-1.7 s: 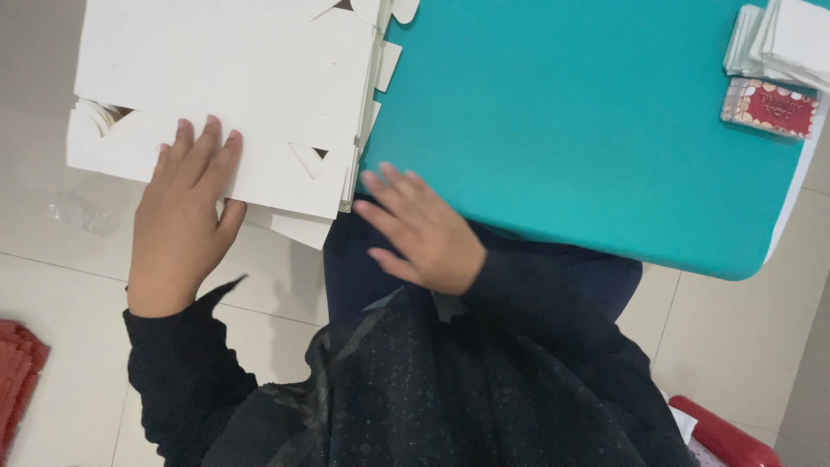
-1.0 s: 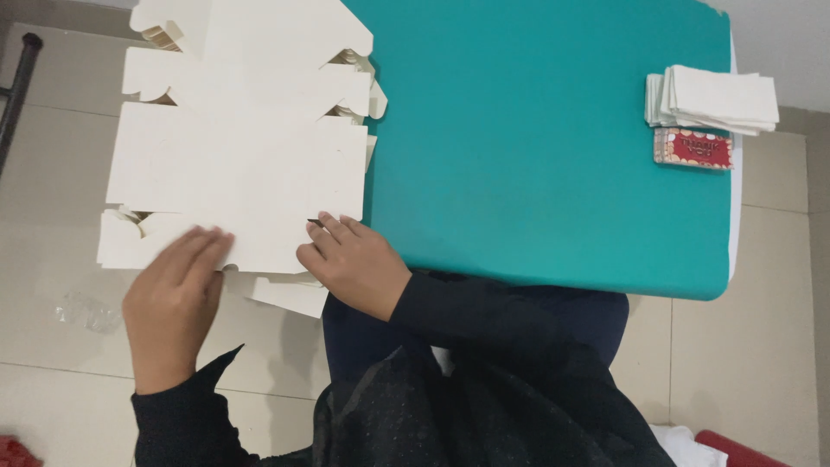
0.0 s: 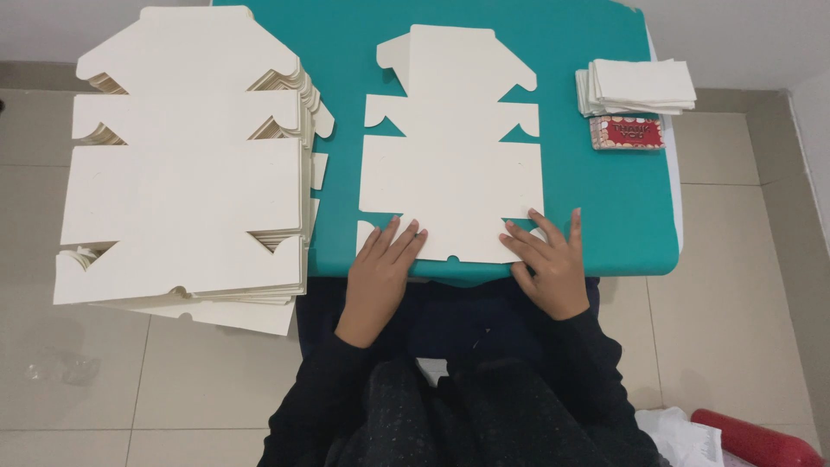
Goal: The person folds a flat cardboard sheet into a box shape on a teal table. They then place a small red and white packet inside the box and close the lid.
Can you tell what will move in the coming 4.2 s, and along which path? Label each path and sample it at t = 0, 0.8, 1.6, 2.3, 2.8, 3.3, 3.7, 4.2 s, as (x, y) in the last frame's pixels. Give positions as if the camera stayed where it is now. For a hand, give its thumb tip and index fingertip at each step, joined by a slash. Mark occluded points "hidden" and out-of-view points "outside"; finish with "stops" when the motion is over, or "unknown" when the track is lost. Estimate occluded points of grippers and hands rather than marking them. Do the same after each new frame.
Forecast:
white die-cut cardboard box blank with yellow-green print: (451, 145) (458, 145) (465, 161) (463, 150) (468, 155) stops
left hand: (411, 258)/(426, 233) (437, 283)/(432, 235) (459, 251)/(456, 220) (459, 284)/(457, 224) (468, 287)/(454, 227) (466, 289)/(465, 235) (463, 289)/(462, 237) (446, 285)/(450, 243)
right hand: (516, 251)/(499, 238) (474, 269)/(498, 225) (522, 219)/(514, 205) (459, 253)/(456, 214) (458, 264)/(480, 222) (459, 272)/(481, 226) (455, 276)/(479, 228) (456, 278)/(480, 227)

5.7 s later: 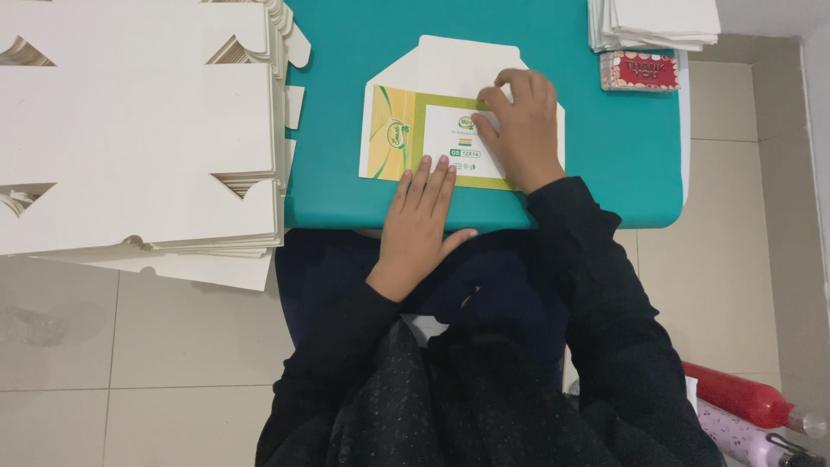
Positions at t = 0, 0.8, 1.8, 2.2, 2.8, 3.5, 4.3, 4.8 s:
white die-cut cardboard box blank with yellow-green print: (462, 117) (464, 127) (458, 129) (459, 128) (475, 127) (473, 99) (457, 99) (456, 98)
left hand: (480, 231)/(454, 166) (453, 241)/(453, 181) (419, 231)/(400, 188) (406, 210)/(397, 185) (402, 193)/(379, 180) (386, 122)/(356, 85) (459, 232)/(443, 183) (458, 238)/(438, 183)
right hand: (476, 113)/(483, 99) (478, 203)/(460, 185) (521, 218)/(509, 199) (518, 215)/(511, 197) (508, 227)/(511, 199) (449, 191)/(464, 152) (446, 189)/(443, 181) (481, 200)/(471, 184)

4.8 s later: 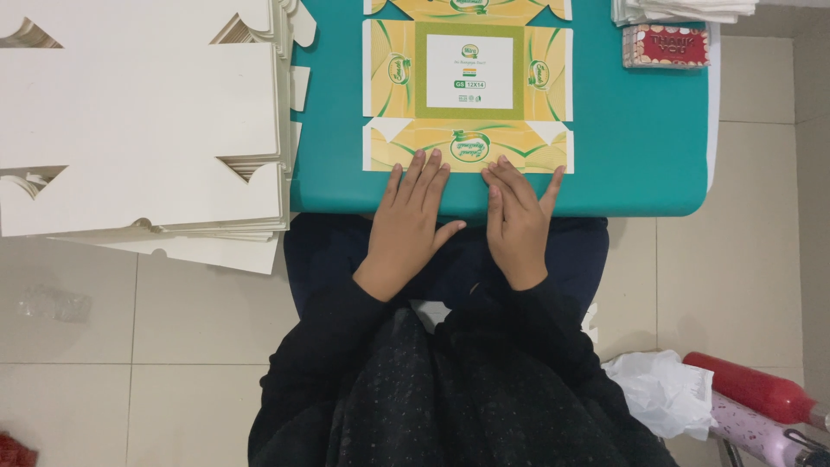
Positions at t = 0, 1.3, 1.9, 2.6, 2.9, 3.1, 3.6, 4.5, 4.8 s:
white die-cut cardboard box blank with yellow-green print: (467, 78) (470, 79) (466, 79) (492, 70) (497, 130) (497, 147) (480, 109) stops
left hand: (466, 224)/(447, 167) (465, 228)/(450, 166) (434, 230)/(421, 174) (439, 234)/(419, 173) (387, 213)/(348, 175) (353, 209)/(364, 185) (342, 194)/(357, 183) (337, 185)/(336, 160) (348, 148)/(316, 118)
right hand: (491, 185)/(480, 169) (469, 196)/(466, 163) (583, 93)/(585, 81) (582, 107)/(580, 105) (523, 220)/(491, 195) (481, 224)/(449, 192) (472, 195)/(439, 162) (374, 210)/(367, 166) (370, 202)/(359, 166)

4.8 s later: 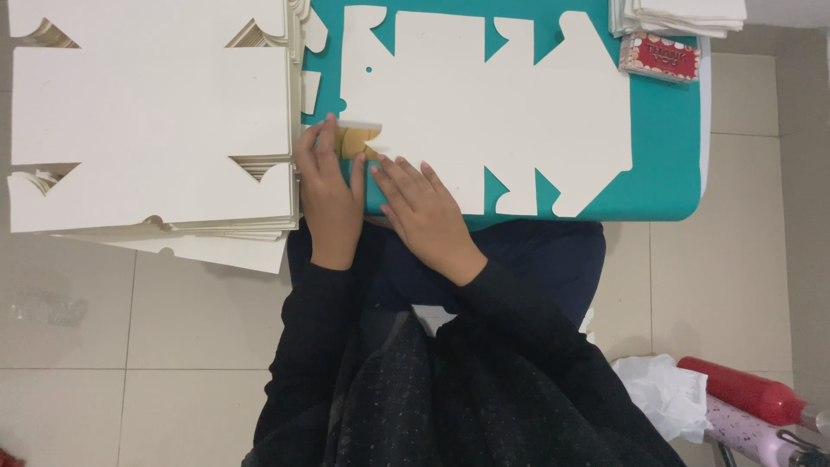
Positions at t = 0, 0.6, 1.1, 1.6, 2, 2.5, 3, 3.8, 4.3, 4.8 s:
left hand: (360, 152)/(331, 122) (363, 180)/(365, 153) (360, 177)/(367, 153) (376, 189)/(388, 154) (376, 190)/(386, 152) (379, 190)/(399, 156) (398, 184)/(399, 159) (404, 184)/(398, 158) (411, 191)/(396, 157) (408, 200)/(385, 162)
right hand: (380, 204)/(371, 169) (373, 202)/(365, 168) (378, 206)/(367, 168) (394, 212)/(389, 182) (467, 158)/(474, 127) (462, 153)/(463, 143) (426, 182)/(414, 158) (465, 188)/(456, 164) (462, 184)/(461, 160) (462, 178)/(459, 159)

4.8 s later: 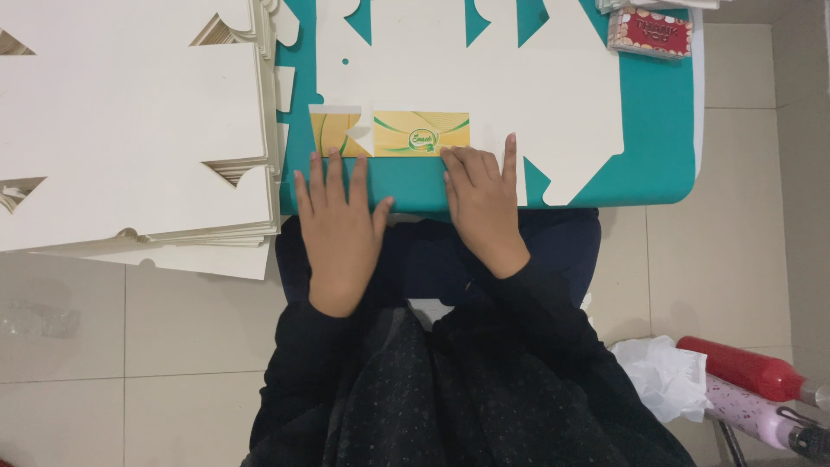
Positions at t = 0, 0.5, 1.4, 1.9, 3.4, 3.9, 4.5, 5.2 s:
white die-cut cardboard box blank with yellow-green print: (468, 93) (469, 95) (470, 97) (470, 93) (468, 87) (469, 90) (459, 101) (498, 83)
left hand: (391, 197)/(364, 158) (493, 208)/(467, 150) (490, 195)/(475, 156) (489, 197)/(474, 155) (530, 208)/(529, 155) (532, 213)/(529, 157) (506, 226)/(523, 171) (480, 189)/(449, 140)
right hand: (446, 171)/(442, 150) (500, 207)/(497, 172) (498, 172)/(486, 156) (519, 168)/(508, 155) (543, 159)/(547, 145) (578, 160)/(568, 154) (593, 196)/(590, 191) (487, 221)/(493, 203)

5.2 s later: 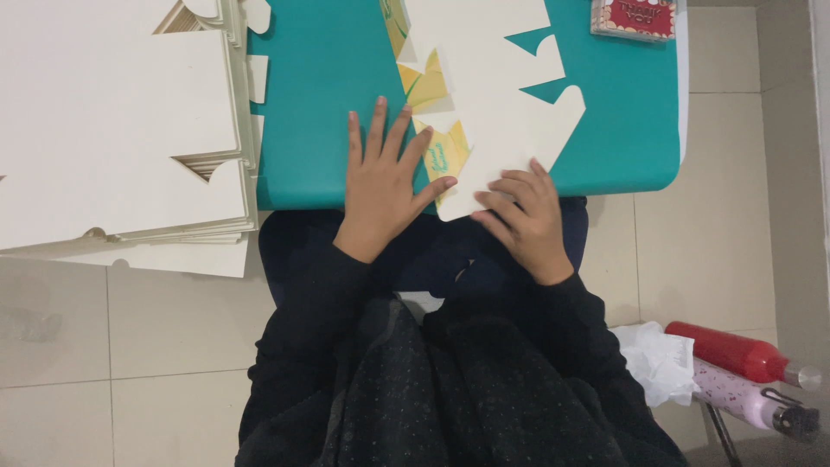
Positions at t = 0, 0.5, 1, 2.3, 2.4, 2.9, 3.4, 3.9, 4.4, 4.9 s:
white die-cut cardboard box blank with yellow-green print: (477, 71) (446, 65) (441, 71) (443, 68) (445, 66) (447, 59) (446, 43) (440, 101) (462, 120) (433, 89)
left hand: (461, 181)/(429, 131) (387, 185)/(385, 163) (384, 178)/(381, 172) (401, 201)/(387, 176) (402, 201)/(386, 177) (402, 202)/(386, 177) (393, 201)/(382, 183) (378, 249)/(342, 216) (356, 203)/(334, 188) (319, 168)/(305, 138)
right hand: (471, 214)/(476, 195) (414, 184)/(413, 178) (393, 191)/(389, 179) (407, 195)/(404, 183) (432, 199)/(431, 187) (452, 208)/(444, 189) (529, 141)/(523, 104) (441, 221)/(435, 212) (399, 204)/(393, 195) (355, 132)/(364, 93)

